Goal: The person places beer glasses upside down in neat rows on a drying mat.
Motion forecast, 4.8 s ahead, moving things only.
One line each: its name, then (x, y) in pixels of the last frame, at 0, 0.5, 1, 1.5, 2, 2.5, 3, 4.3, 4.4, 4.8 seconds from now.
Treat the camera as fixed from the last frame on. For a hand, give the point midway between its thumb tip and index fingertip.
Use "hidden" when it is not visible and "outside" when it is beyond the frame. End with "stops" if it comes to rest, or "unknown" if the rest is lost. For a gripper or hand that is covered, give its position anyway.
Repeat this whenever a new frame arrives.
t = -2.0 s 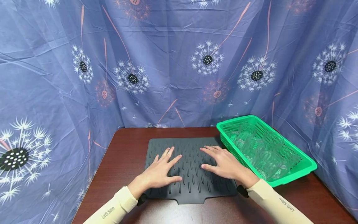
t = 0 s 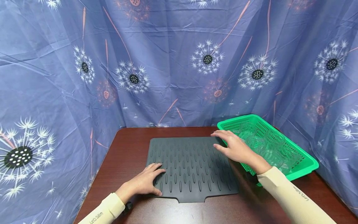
clear beer glass with handle: (244, 136) (244, 136) (244, 136) (244, 136) (244, 136) (244, 136) (244, 134) (240, 121) (239, 121) (233, 122)
right hand: (216, 141) (228, 122) (235, 113) (239, 116) (243, 123) (244, 128) (245, 125) (249, 110) (249, 110) (246, 112)

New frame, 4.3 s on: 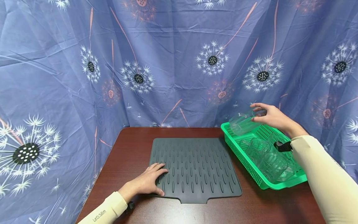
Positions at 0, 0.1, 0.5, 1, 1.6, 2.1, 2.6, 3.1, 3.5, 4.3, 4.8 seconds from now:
clear beer glass with handle: (245, 123) (243, 123) (238, 124) (230, 132) (223, 141) (215, 149) (207, 151) (202, 155) (201, 157) (193, 161) (188, 161)
right hand: (254, 112) (253, 112) (250, 114) (245, 123) (240, 133) (232, 141) (222, 145) (218, 148) (216, 150) (208, 154) (203, 154)

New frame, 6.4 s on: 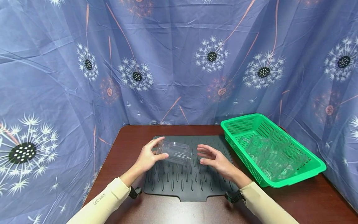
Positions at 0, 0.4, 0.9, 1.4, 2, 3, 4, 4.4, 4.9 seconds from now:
clear beer glass with handle: (175, 152) (170, 148) (164, 141) (161, 140) stops
left hand: (170, 146) (168, 141) (165, 134) (164, 132) (165, 131) (167, 129) (168, 129) (167, 130) (162, 138)
right hand: (202, 154) (206, 156) (211, 158) (214, 159) (224, 149) (246, 137) (251, 143) stops

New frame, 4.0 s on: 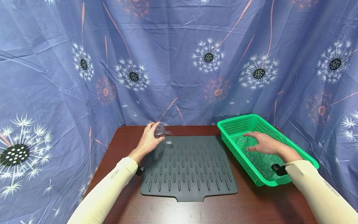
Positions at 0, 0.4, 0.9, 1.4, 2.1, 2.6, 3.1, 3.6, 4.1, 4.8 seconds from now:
clear beer glass with handle: (253, 146) (253, 146) (253, 146) (251, 146) (251, 145) (250, 144) (250, 142) (249, 141) (250, 139) (249, 133)
left hand: (165, 130) (164, 131) (159, 139) (159, 152) (167, 170) (167, 174) stops
right hand: (247, 143) (248, 144) (248, 144) (249, 144) (250, 143) (251, 140) (253, 137) (254, 132) (257, 129) (261, 124)

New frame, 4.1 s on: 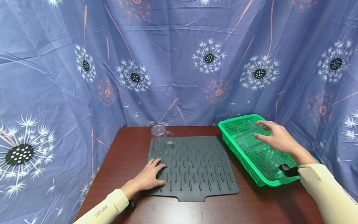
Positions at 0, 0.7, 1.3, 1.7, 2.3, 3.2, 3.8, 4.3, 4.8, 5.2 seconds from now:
clear beer glass with handle: (251, 139) (250, 133) (244, 135) (239, 138) (231, 143) (215, 153) (207, 156) (201, 160) (198, 161) (195, 163)
right hand: (258, 129) (262, 124) (259, 126) (255, 129) (246, 135) (229, 143) (219, 147) (214, 150) (210, 152) (207, 153)

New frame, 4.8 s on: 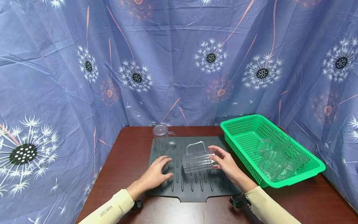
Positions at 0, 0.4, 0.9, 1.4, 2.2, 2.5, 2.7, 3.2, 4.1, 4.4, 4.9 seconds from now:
clear beer glass with handle: (199, 162) (197, 163) (193, 162) (191, 160) (192, 149) (190, 144) (188, 142) (187, 139) stops
left hand: (176, 167) (183, 162) (187, 161) (188, 158) (191, 146) (191, 140) (191, 137) (192, 132) stops
right hand: (212, 152) (209, 153) (207, 154) (207, 153) (210, 152) (211, 155) (211, 157) (214, 160) (224, 149) (228, 144) (238, 135)

